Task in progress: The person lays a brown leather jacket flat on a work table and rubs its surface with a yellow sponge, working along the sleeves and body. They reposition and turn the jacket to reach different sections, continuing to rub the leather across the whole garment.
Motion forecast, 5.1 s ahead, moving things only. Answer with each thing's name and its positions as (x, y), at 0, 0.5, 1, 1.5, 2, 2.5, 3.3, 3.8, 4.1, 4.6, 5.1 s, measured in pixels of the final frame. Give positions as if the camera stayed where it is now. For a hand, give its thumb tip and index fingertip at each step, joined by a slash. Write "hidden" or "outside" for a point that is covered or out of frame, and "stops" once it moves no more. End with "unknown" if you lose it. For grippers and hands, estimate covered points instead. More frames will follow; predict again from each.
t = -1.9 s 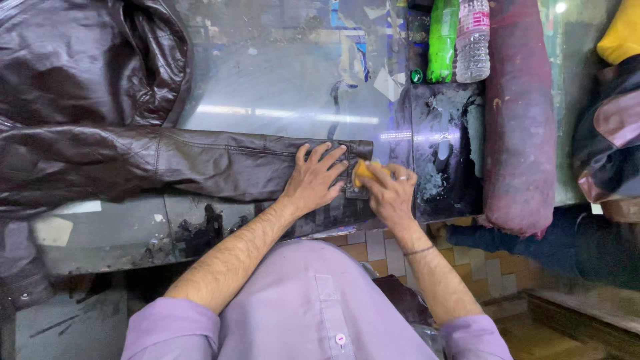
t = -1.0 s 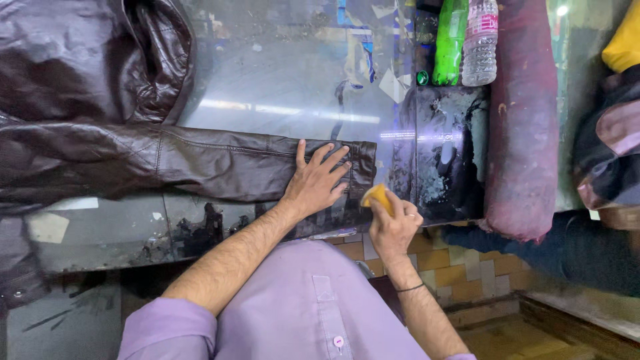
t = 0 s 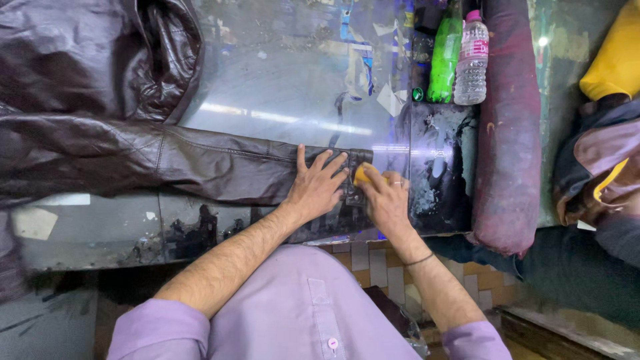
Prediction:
yellow sponge: (363, 175) (364, 156) (358, 158) (370, 153) (448, 181) (419, 207) (412, 205) (360, 168) (363, 165) (356, 189) (371, 132)
left hand: (340, 196)/(345, 172) (338, 193)/(346, 169) (340, 192)/(343, 167) (338, 186)/(339, 167) (336, 177)/(335, 164) (327, 144)/(334, 139) (334, 188)/(344, 172) (332, 182)/(343, 168) (330, 184)/(342, 169) (332, 186)/(350, 153) (331, 186)/(349, 129)
right hand: (371, 192)/(361, 182) (372, 177)/(361, 162) (369, 173)/(357, 162) (376, 165)/(369, 152) (432, 185)/(443, 178) (411, 212)/(419, 205) (406, 212)/(413, 203) (370, 179)/(358, 170) (375, 180)/(363, 171) (360, 194)/(350, 188) (370, 149)/(365, 140)

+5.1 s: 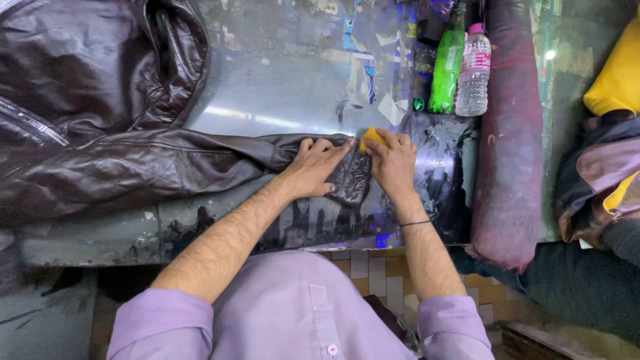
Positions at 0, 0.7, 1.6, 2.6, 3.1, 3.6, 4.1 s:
yellow sponge: (372, 140) (380, 144) (367, 158) (406, 193) stops
left hand: (331, 192)/(350, 136) (330, 193)/(351, 141) (331, 193)/(350, 146) (342, 187)/(353, 171) (338, 184)/(350, 171) (344, 187)/(351, 178) (340, 185)/(354, 174)
right hand: (370, 157)/(365, 148) (374, 157)/(374, 149) (372, 177)/(364, 167) (397, 200)/(405, 191) stops

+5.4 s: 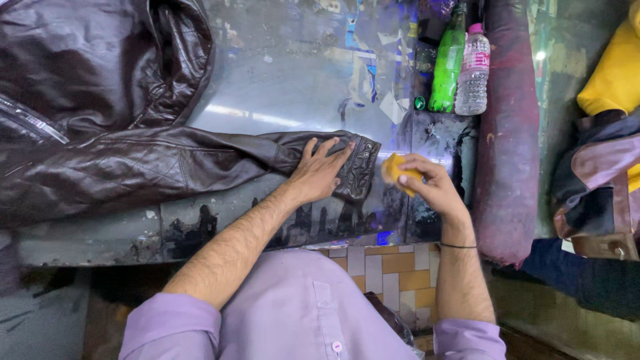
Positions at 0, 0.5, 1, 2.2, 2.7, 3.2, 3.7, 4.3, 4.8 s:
yellow sponge: (400, 172) (406, 189) (397, 192) (365, 142) (381, 180) (415, 213) (378, 210) (340, 206) (348, 186)
dark brown leather jacket: (134, 126) (135, 126) (132, 125) (127, 119) (118, 116) (112, 106) (106, 105) (106, 110) (103, 105)
left hand: (336, 183)/(351, 141) (336, 185)/(350, 143) (334, 184)/(350, 146) (331, 186)/(346, 142) (335, 176)/(350, 142) (341, 138)/(350, 134) (303, 204)/(317, 192) (316, 206)/(315, 196) (322, 182)/(326, 168)
right hand: (400, 180)/(397, 170) (428, 188)/(414, 177) (401, 197)/(403, 183) (368, 149)/(366, 137) (370, 196)/(373, 184) (403, 211)/(417, 202) (365, 222)/(375, 210) (351, 215)/(341, 209) (356, 201)/(349, 190)

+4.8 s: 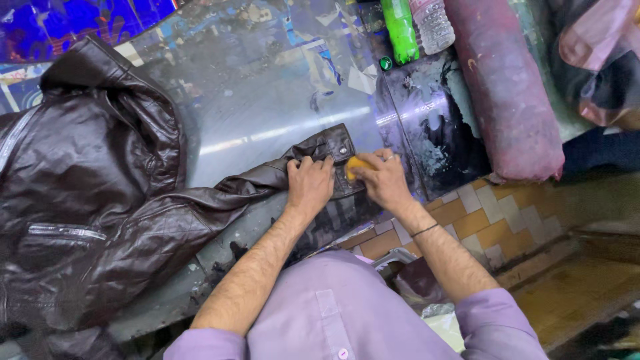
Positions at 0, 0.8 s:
yellow sponge: (357, 168) (331, 146)
left hand: (332, 174)/(330, 160) (319, 158)/(317, 136)
right hand: (370, 178)/(359, 171) (344, 149)/(329, 150)

